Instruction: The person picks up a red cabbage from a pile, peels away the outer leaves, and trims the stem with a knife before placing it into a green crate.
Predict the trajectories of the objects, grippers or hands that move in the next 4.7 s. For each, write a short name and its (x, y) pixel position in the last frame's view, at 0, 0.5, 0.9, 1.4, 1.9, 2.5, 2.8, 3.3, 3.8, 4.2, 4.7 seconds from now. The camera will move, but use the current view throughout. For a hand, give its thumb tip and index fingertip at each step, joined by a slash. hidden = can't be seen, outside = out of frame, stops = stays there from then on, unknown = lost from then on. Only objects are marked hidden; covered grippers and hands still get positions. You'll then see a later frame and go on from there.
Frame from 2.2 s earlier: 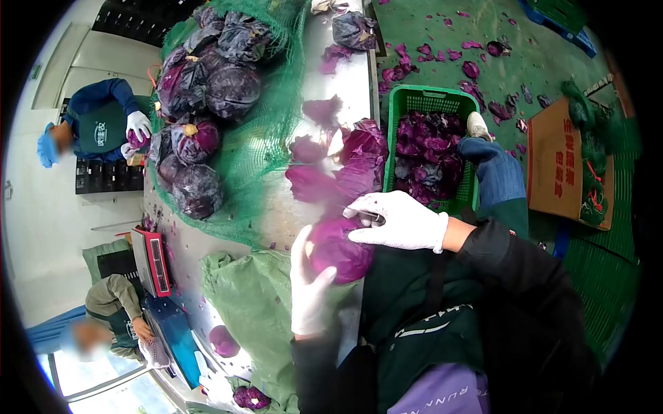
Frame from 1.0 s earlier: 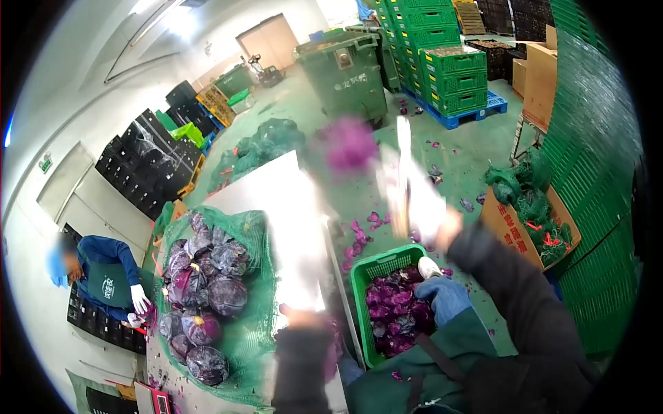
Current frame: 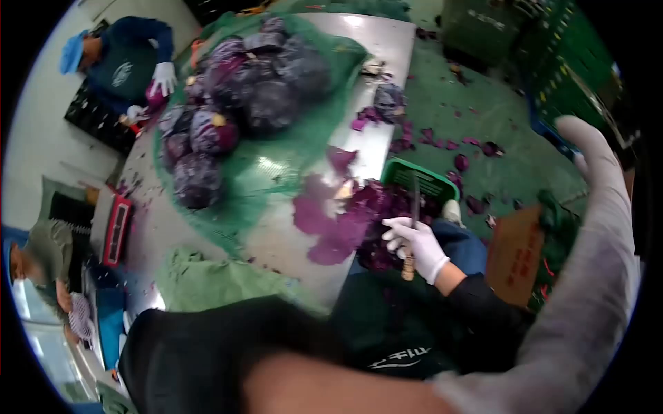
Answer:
knife with wooden handle: (413, 226) (409, 229) (406, 233) (430, 205) (426, 214) (339, 222) (359, 222) (379, 217) (390, 194) (396, 180) hidden
large round red cabbage: (197, 181) (197, 181) (197, 181) (197, 181) (234, 187) (294, 242) (323, 240) (326, 231) (340, 228) (338, 229) (335, 255)
bunch of loose purple leaves: (337, 219) (337, 219) (339, 217) (378, 191) hidden hidden hidden hidden hidden hidden hidden
left hand: (561, 321)/(597, 274) (521, 340)/(589, 299) (314, 238)/(306, 185) (250, 127)/(243, 111) (216, 177)/(192, 164) (280, 236)/(268, 211) (302, 225)/(296, 209) (297, 213)/(304, 201) (316, 218)/(301, 199) (329, 221)/(322, 196) (346, 255)/(321, 222)
right hand: (396, 224)/(386, 223) (380, 233)/(371, 233) (390, 231)/(381, 225) (427, 187)/(425, 191) (416, 204)/(407, 207) (326, 229)/(321, 213) (341, 265)/(357, 204) (367, 224)/(369, 207) (369, 240)/(372, 215) (400, 185)/(401, 182) (397, 253)/(393, 232)

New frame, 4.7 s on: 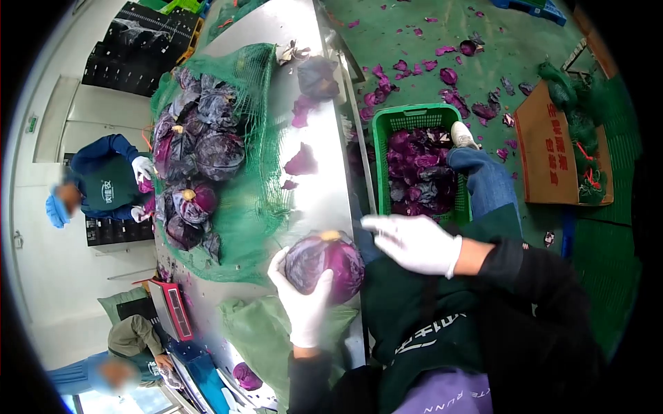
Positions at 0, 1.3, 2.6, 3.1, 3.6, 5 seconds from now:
knife with wooden handle: hidden (339, 236) (335, 236) (337, 249) (340, 264) hidden
left hand: (327, 270)/(289, 251) (321, 285)/(282, 256) (345, 287)/(285, 257) (340, 287)/(275, 269) (343, 293)/(272, 272) (346, 302)/(295, 273)
right hand: (379, 244)/(368, 223) (356, 254)/(338, 223) (341, 250)/(329, 225) (349, 265)/(335, 230) (350, 276)/(338, 239) (370, 209)/(369, 197)

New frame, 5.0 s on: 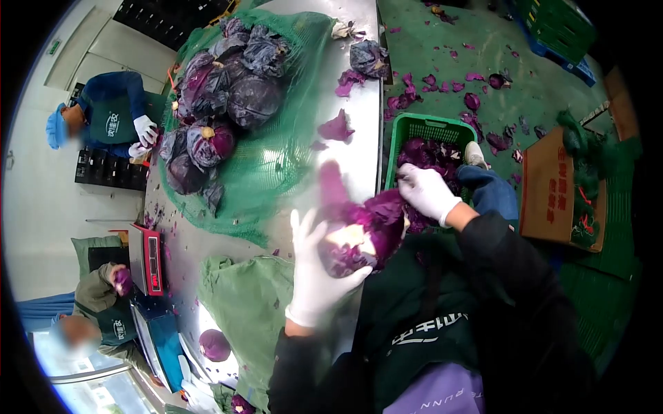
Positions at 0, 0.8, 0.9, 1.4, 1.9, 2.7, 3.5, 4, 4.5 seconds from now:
knife with wooden handle: hidden (350, 191) (353, 188) (359, 200) (352, 220) (399, 134) (377, 119) (327, 165) (380, 234)
large round red cabbage: (354, 239) (333, 226) (334, 219) (343, 218) (338, 223) (340, 226) (340, 220) (351, 224) (355, 223)
left hand: (364, 267)/(324, 221) (362, 242)/(300, 217) (366, 234)/(302, 211) (373, 230)/(312, 213) (370, 234)/(311, 225) (368, 243)/(303, 230) (364, 246)/(307, 218) (347, 259)/(347, 200) (379, 247)/(319, 206)
right hand: (397, 184)/(398, 174) (368, 210)/(356, 181) (368, 202)/(356, 175) (370, 202)/(366, 180) (366, 233)/(358, 191) (381, 155)/(388, 130) (368, 138)/(373, 125) (334, 185)/(340, 164) (394, 247)/(390, 208)

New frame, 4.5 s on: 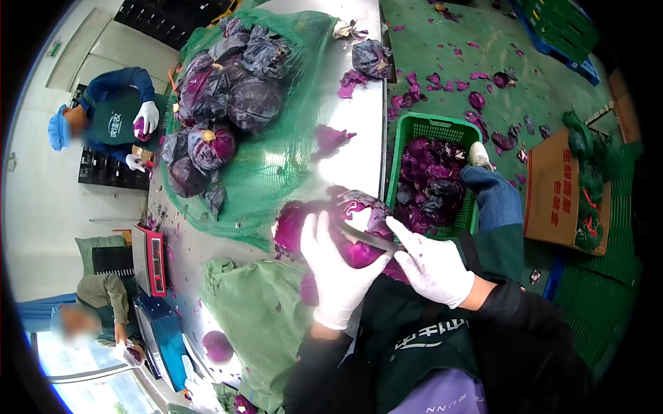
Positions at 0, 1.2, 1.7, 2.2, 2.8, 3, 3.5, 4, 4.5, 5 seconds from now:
knife with wooden handle: (381, 243) (397, 152) (343, 146) (361, 158) (389, 193) (385, 218) (382, 191) (399, 186) (392, 197) (397, 203)
large round red cabbage: (356, 231) (340, 239) (359, 224) (334, 229) (345, 225) (342, 222) (341, 210) (357, 207) (372, 211) (366, 214)
left hand: (381, 255)/(320, 214) (370, 257)/(301, 237) (376, 255)/(343, 203) (368, 244)/(296, 231) (365, 255)/(317, 201) (375, 242)/(306, 215) (337, 280)/(308, 236) (378, 238)/(329, 177) (391, 237)/(339, 187) (390, 245)/(338, 200)
right hand: (396, 256)/(392, 216) (393, 152)/(388, 152) (354, 160)/(360, 157) (355, 180)/(363, 156) (387, 211)/(382, 203) (363, 234)/(373, 194) (361, 203)/(369, 178) (404, 206)/(404, 185) (412, 210)/(412, 201) (410, 218)/(414, 212)

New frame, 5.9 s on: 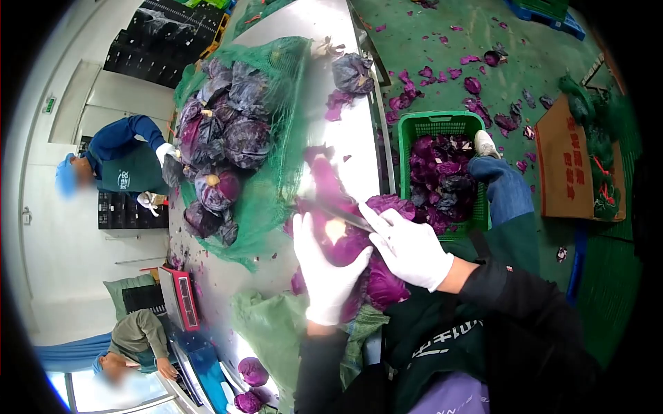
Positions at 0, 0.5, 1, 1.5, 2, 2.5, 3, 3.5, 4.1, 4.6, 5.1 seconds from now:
knife with wooden handle: (357, 223) (359, 221) (366, 200) (358, 202) (350, 203) (342, 205) (339, 198) (354, 228) (345, 226) (365, 151) (362, 217)
large round red cabbage: (336, 236) (344, 227) (347, 220) (351, 232) (340, 247) (348, 245) (349, 247) (336, 262) (338, 275) (335, 253) (348, 246)
left hand: (365, 250)/(306, 215) (379, 237)/(319, 215) (377, 220)/(317, 204) (381, 236)/(321, 218) (371, 259)/(309, 242) (369, 269)/(330, 225) (367, 271)/(326, 230) (348, 266)/(309, 244) (350, 299)/(327, 257) (311, 266)/(304, 239) (339, 240)/(314, 222)
right hand: (374, 241)/(365, 203) (375, 237)/(380, 234) (369, 211)/(370, 211) (387, 171)/(383, 164) (400, 160)/(403, 146) (357, 231)/(351, 199) (352, 206)/(355, 189) (352, 257)/(348, 225) (360, 236)/(353, 215) (379, 169)/(385, 157) (374, 222)/(374, 202)

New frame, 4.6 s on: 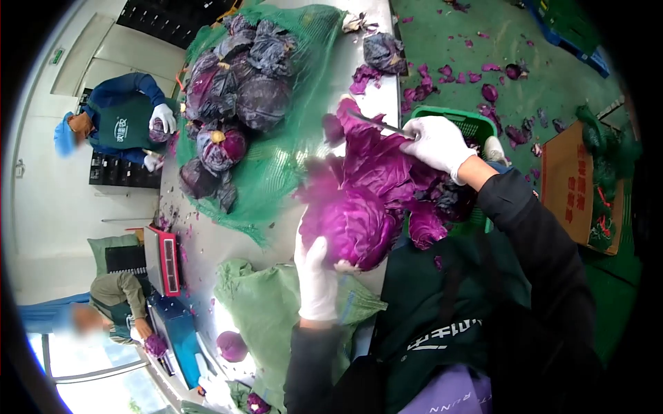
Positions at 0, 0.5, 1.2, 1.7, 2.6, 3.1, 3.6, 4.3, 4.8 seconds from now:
knife with wooden handle: (392, 128) (384, 194) (371, 179) (403, 172) (443, 164) (420, 159) (457, 164) (387, 189) (400, 219)
large round red cabbage: (346, 229) (362, 223) (304, 221) (257, 268) (199, 342) hidden hidden (236, 365) (236, 365)
red cabbage with purple streak: (211, 92) (211, 92) (211, 92) (211, 92) (211, 92) (211, 92) (203, 89) (334, 222) (357, 215)
bunch of loose purple leaves: (378, 166) (386, 153) (379, 175) (374, 144) hidden hidden hidden hidden hidden
left hand: (323, 239)/(314, 210) (355, 215)/(329, 193) (304, 229)/(289, 207) (239, 281)/(265, 247) (199, 329)/(192, 339) (178, 178)/(163, 172) (210, 89)/(189, 89) (326, 230)/(306, 197) (368, 215)/(332, 186)
right hand: (404, 149)/(410, 138) (398, 201)/(399, 180) (366, 203)/(361, 177) (379, 181)/(384, 129) (429, 167)/(432, 168) (406, 168)/(406, 161) (448, 174)/(445, 169) (402, 222)/(388, 190) (410, 235)/(413, 226)

